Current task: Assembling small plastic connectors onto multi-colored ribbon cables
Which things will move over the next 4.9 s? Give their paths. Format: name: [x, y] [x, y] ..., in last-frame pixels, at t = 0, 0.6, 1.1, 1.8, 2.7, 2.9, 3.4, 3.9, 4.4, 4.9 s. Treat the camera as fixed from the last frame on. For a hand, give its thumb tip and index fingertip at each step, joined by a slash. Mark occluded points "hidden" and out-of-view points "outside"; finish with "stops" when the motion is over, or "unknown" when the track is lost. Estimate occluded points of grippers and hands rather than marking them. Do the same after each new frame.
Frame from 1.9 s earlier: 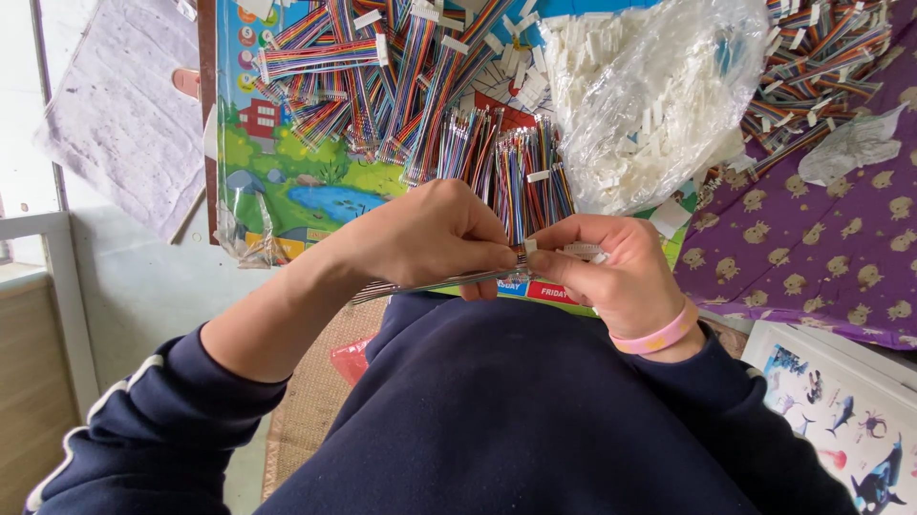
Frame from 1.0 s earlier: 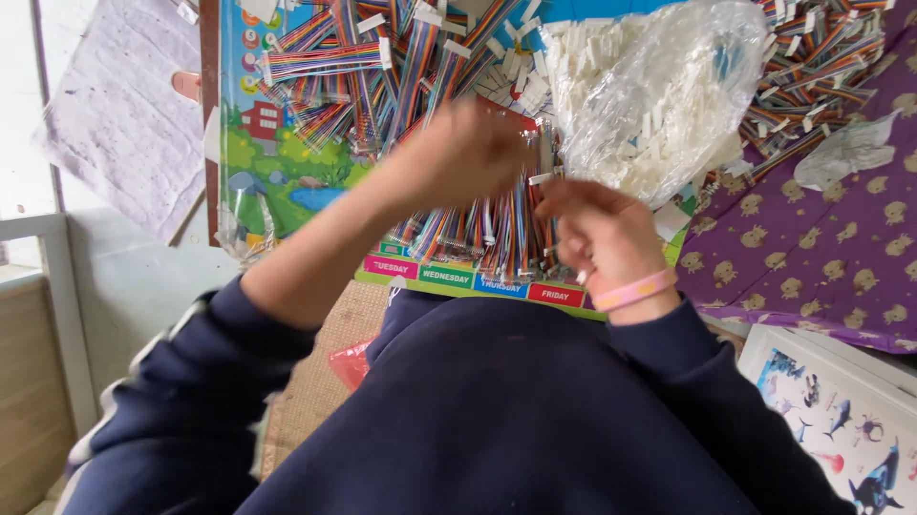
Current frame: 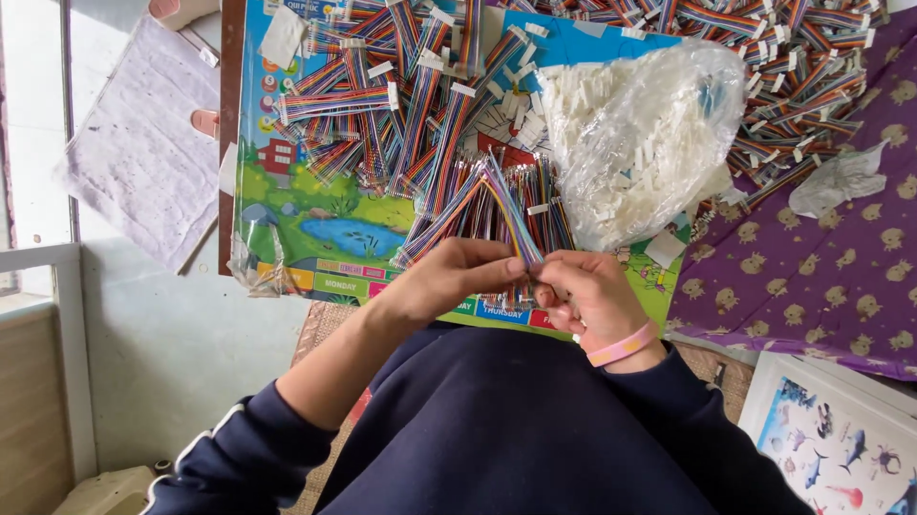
multi-colored ribbon cable: [512, 215] [531, 172] [488, 256] [487, 301] [482, 297] [483, 296] [484, 293] [488, 295] [485, 304] [467, 293]
handful of white plastic connectors: [576, 336] hidden hidden [595, 306] [583, 312] [582, 314] [579, 313] [577, 307] [578, 309] [570, 287]
left hand: [526, 269]/[530, 273] [558, 249]/[563, 274] [542, 169]/[546, 187] [555, 257]/[558, 282] [553, 258]/[552, 278] [552, 263]/[547, 282] [553, 253]/[546, 274] [553, 251]/[550, 274] [558, 265]/[556, 285] [533, 251]/[533, 273]
right hand: [536, 272]/[529, 277] [550, 272]/[553, 286] [548, 280]/[566, 319] [567, 226]/[557, 231] [566, 220]/[559, 244] [558, 221]/[555, 250] [571, 222]/[563, 248] [565, 221]/[551, 241] [555, 225]/[552, 247] [562, 243]/[535, 230]

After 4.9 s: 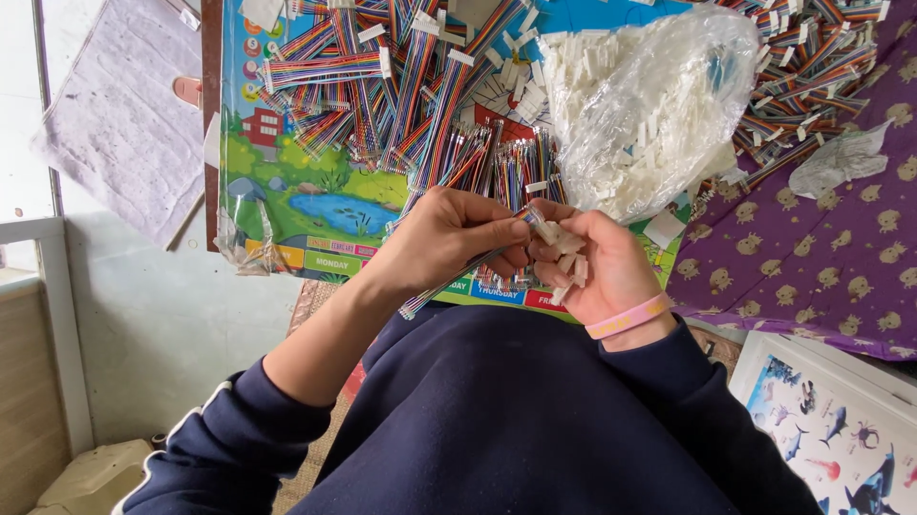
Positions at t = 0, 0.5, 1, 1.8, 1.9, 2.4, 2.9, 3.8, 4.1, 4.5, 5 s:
multi-colored ribbon cable: [461, 273] [462, 279] [454, 283] [443, 280] [442, 279] [451, 273] [450, 270] [490, 229] [492, 226] [497, 247] [503, 217]
handful of white plastic connectors: [567, 267] [582, 256] [580, 275] [600, 286] [601, 284] [590, 248] hidden hidden hidden [569, 247] hidden
small white plastic connector: [546, 230] [539, 230] [540, 242] [538, 263] [539, 259] [536, 238] [528, 240] [531, 223] [525, 218] [523, 233] [537, 216]
left hand: [531, 230]/[530, 253] [529, 251]/[532, 265] [527, 263]/[529, 273] [515, 285]/[514, 294] [518, 283]/[516, 291] [519, 263]/[515, 279] [525, 263]/[511, 283] [506, 234]/[490, 252] [512, 231]/[489, 246] [503, 245]/[491, 279] [514, 220]/[499, 242]
right hand: [561, 222]/[533, 208] [546, 247]/[526, 211] [552, 250]/[550, 236] [551, 270]/[537, 248] [551, 264]/[538, 240] [540, 251]/[537, 233] [524, 255]/[526, 238] [530, 230]/[525, 223] [521, 229]/[520, 221] [521, 244]/[523, 237] [537, 224]/[535, 219]

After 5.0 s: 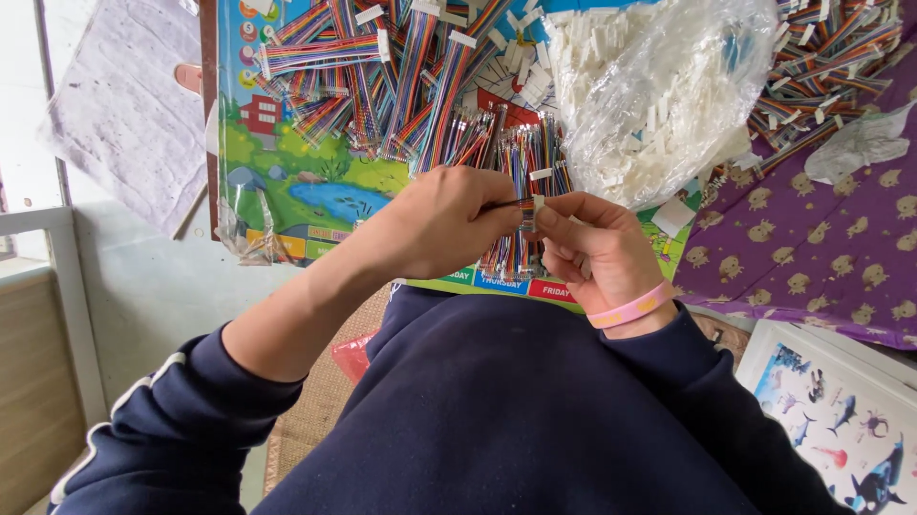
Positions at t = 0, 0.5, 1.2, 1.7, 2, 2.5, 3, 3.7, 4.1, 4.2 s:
multi-colored ribbon cable: [502, 207] [506, 200] [452, 10] stops
multi-colored ribbon cable: hidden hidden hidden [504, 197] [477, 176] [513, 156] [479, 202] [490, 274] stops
handful of white plastic connectors: hidden hidden [581, 229] [560, 282] [560, 280] hidden hidden [586, 256] stops
left hand: [514, 210]/[499, 233] [524, 206]/[503, 223] [429, 192]/[414, 194] [493, 196]/[510, 205] [513, 205]/[500, 227] [535, 237]/[529, 260] [463, 100]/[484, 109] [554, 238]/[552, 259] [554, 231]/[557, 252] [553, 230]/[554, 251]
right hand: [540, 214]/[537, 208] [548, 204]/[542, 202] [577, 172]/[537, 175] [526, 234]/[513, 251] [532, 228]/[524, 269] [516, 253]/[517, 266] [511, 292]/[511, 310] [548, 195]/[539, 204] [557, 200]/[547, 203] [553, 201]/[545, 202]

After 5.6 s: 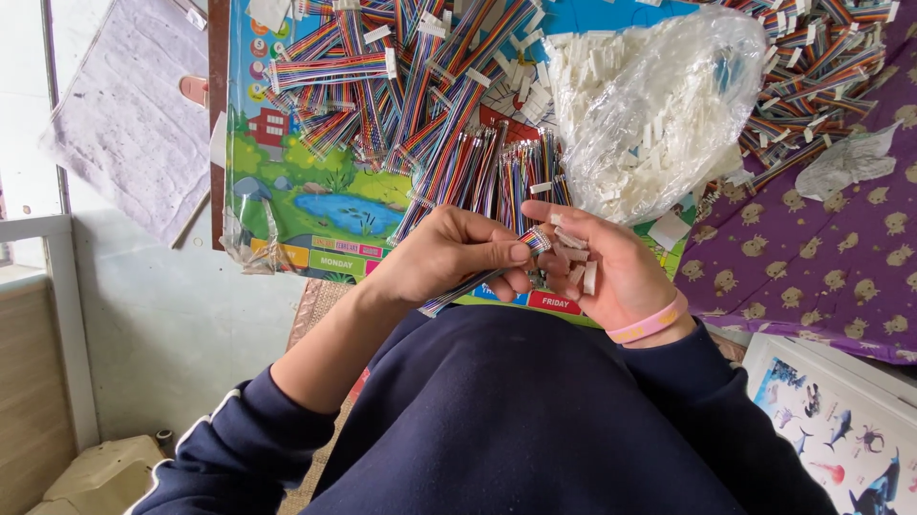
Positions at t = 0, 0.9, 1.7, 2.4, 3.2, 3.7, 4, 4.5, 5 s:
multi-colored ribbon cable: [479, 278] [485, 283] [459, 282] [461, 286] [482, 281] [462, 292] stops
handful of white plastic connectors: [576, 260] [582, 290] [602, 296] [599, 301] [601, 287] [602, 277] [605, 282] [607, 272] [602, 270]
small white plastic connector: hidden [552, 254] [545, 268] [547, 273] [547, 254] [553, 258] [553, 267] [553, 271] [549, 277]
left hand: [530, 258]/[530, 271] [541, 272]/[542, 281] [520, 286]/[521, 291] [522, 293]/[522, 297] [531, 267]/[531, 280] [527, 291]/[529, 300] [527, 291]/[529, 301] [529, 292]/[527, 300] [522, 297]/[526, 304]
right hand: [561, 228]/[528, 210] [557, 265]/[537, 247] [561, 277]/[544, 259] [557, 275]/[541, 265] [562, 251]/[545, 244] [564, 268]/[543, 240] [567, 280]/[551, 256] [564, 282]/[552, 260] [559, 287]/[550, 268]

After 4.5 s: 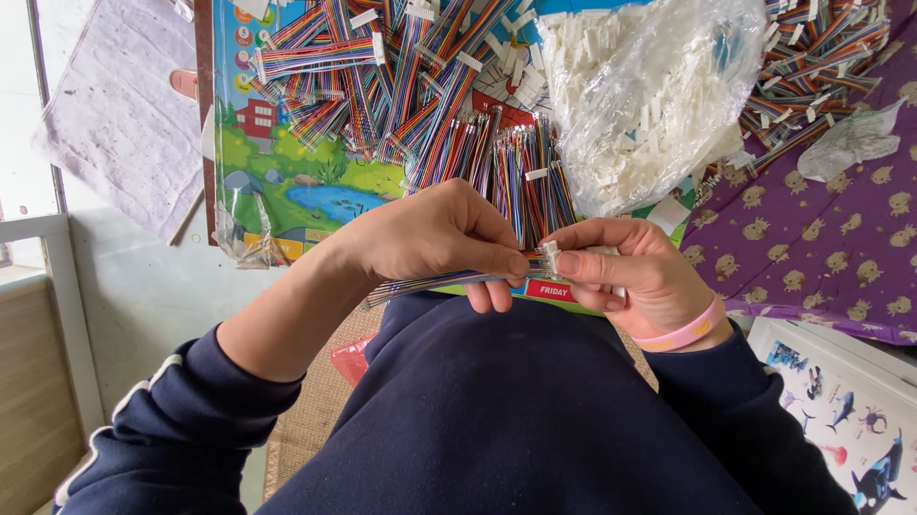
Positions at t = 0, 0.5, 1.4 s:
right hand: [561, 269]/[549, 247] [556, 273]/[547, 254] [540, 262]/[536, 252]

